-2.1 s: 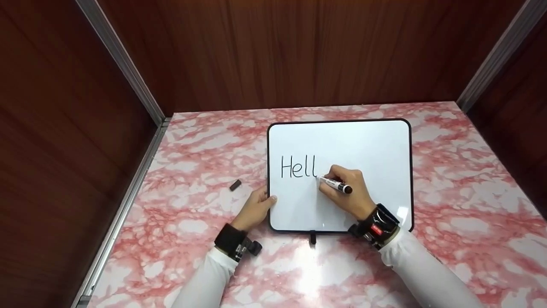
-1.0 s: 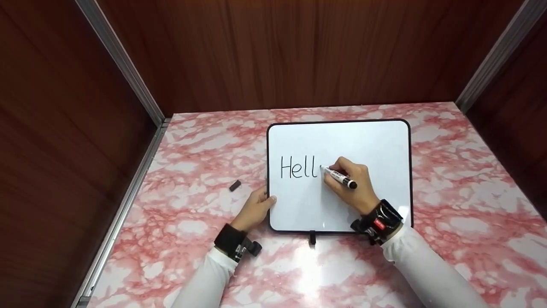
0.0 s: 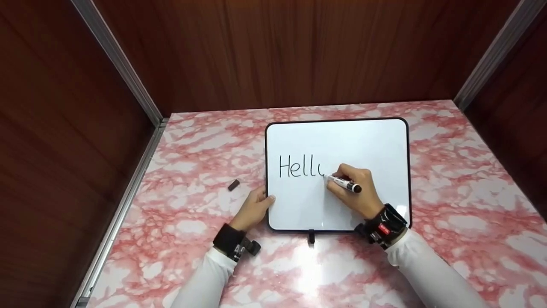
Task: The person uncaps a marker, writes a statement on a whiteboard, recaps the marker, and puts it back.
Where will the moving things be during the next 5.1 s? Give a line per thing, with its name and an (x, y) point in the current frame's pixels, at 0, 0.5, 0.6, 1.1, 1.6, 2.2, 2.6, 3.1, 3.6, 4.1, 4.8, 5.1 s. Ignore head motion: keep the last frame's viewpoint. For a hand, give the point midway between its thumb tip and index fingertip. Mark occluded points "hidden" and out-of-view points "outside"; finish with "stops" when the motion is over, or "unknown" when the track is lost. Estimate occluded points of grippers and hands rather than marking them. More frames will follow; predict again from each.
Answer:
black and white marker pen: (344, 183) (346, 177) (346, 176) (341, 173) (340, 175) (355, 171) (365, 173) (362, 175) (359, 177) (360, 185) (364, 177) (364, 176)
right hand: (337, 179) (339, 171) (339, 170) (335, 168) (334, 170) (348, 164) (357, 166) (354, 169) (352, 171) (353, 179) (356, 170) (357, 170)

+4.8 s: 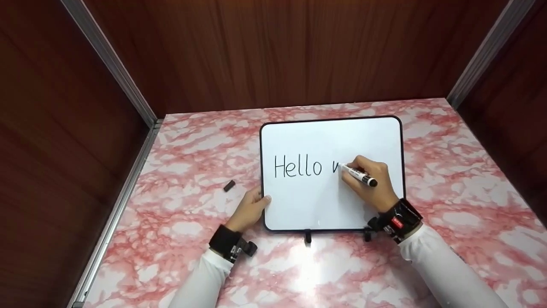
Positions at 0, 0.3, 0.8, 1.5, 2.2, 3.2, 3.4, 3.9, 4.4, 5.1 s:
black and white marker pen: (359, 175) (359, 175) (360, 182) (363, 179) (365, 173) (367, 179) (367, 181) (373, 180) (375, 174) (368, 175)
right hand: (351, 169) (352, 168) (353, 176) (356, 173) (359, 166) (360, 173) (361, 175) (366, 175) (368, 168) (361, 168)

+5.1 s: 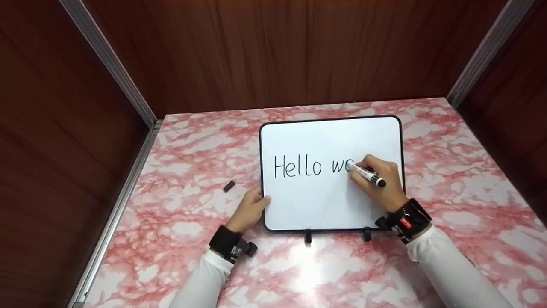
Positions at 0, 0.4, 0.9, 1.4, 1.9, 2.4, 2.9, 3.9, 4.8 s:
black and white marker pen: (368, 175) (373, 174) (378, 173) (377, 175) (377, 181) (378, 182) (378, 175) (382, 174) (386, 166)
right hand: (360, 168) (365, 168) (370, 166) (371, 167) (370, 175) (370, 176) (371, 170) (375, 167) (378, 158)

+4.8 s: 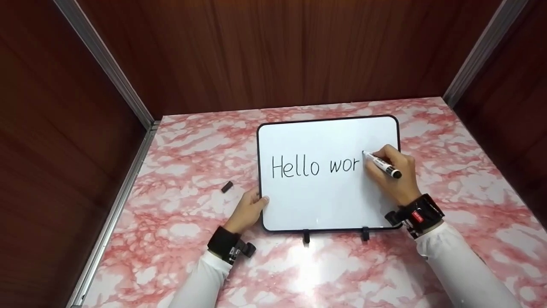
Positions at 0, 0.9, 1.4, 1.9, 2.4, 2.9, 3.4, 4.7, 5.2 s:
black and white marker pen: (383, 165) (381, 174) (382, 178) (385, 180) (387, 179) (393, 176) (395, 175) (389, 179) (394, 179)
right hand: (376, 157) (375, 167) (375, 172) (378, 175) (380, 173) (384, 170) (386, 167) (381, 173) (385, 174)

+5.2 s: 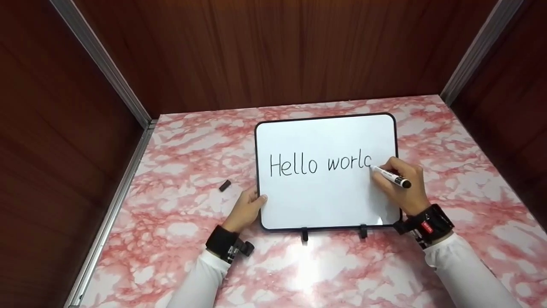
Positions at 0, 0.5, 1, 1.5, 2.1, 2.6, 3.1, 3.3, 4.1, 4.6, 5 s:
black and white marker pen: (391, 176) (395, 170) (394, 165) (392, 165) (392, 170) (392, 176) (392, 179) (392, 179) (402, 169) stops
right hand: (383, 171) (386, 163) (385, 156) (384, 157) (383, 162) (383, 169) (382, 172) (383, 173) (393, 161) stops

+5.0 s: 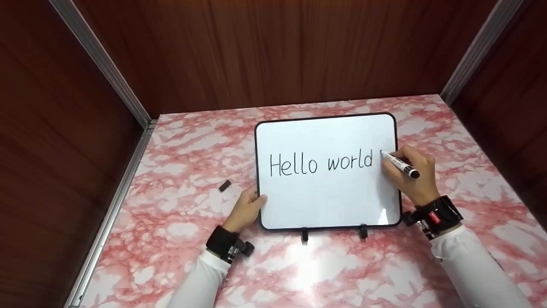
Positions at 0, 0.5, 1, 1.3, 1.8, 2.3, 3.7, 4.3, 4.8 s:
black and white marker pen: (401, 165) (399, 171) (399, 174) (399, 174) (400, 178) (399, 179) (398, 182) (386, 193) (379, 197)
right hand: (393, 157) (391, 163) (391, 168) (391, 168) (391, 171) (392, 172) (389, 172) (377, 184) (367, 190)

